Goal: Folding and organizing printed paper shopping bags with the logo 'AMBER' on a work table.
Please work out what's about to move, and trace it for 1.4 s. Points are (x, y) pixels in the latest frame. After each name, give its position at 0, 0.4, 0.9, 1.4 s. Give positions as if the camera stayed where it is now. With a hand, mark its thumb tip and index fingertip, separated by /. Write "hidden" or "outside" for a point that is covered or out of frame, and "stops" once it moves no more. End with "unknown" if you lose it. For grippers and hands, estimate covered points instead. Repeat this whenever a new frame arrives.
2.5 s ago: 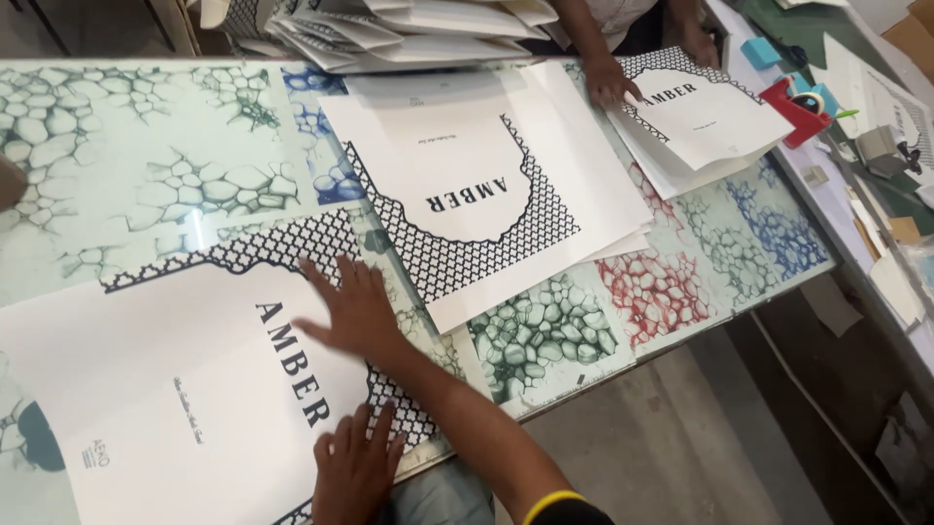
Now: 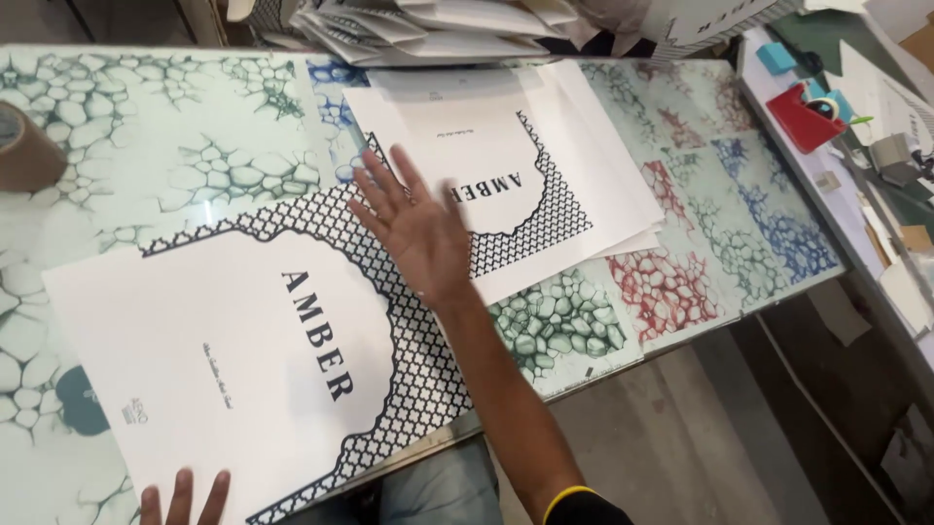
right hand: (443, 181)/(392, 146) (792, 228)/(636, 70) (698, 180)/(588, 96) (582, 196)/(471, 145)

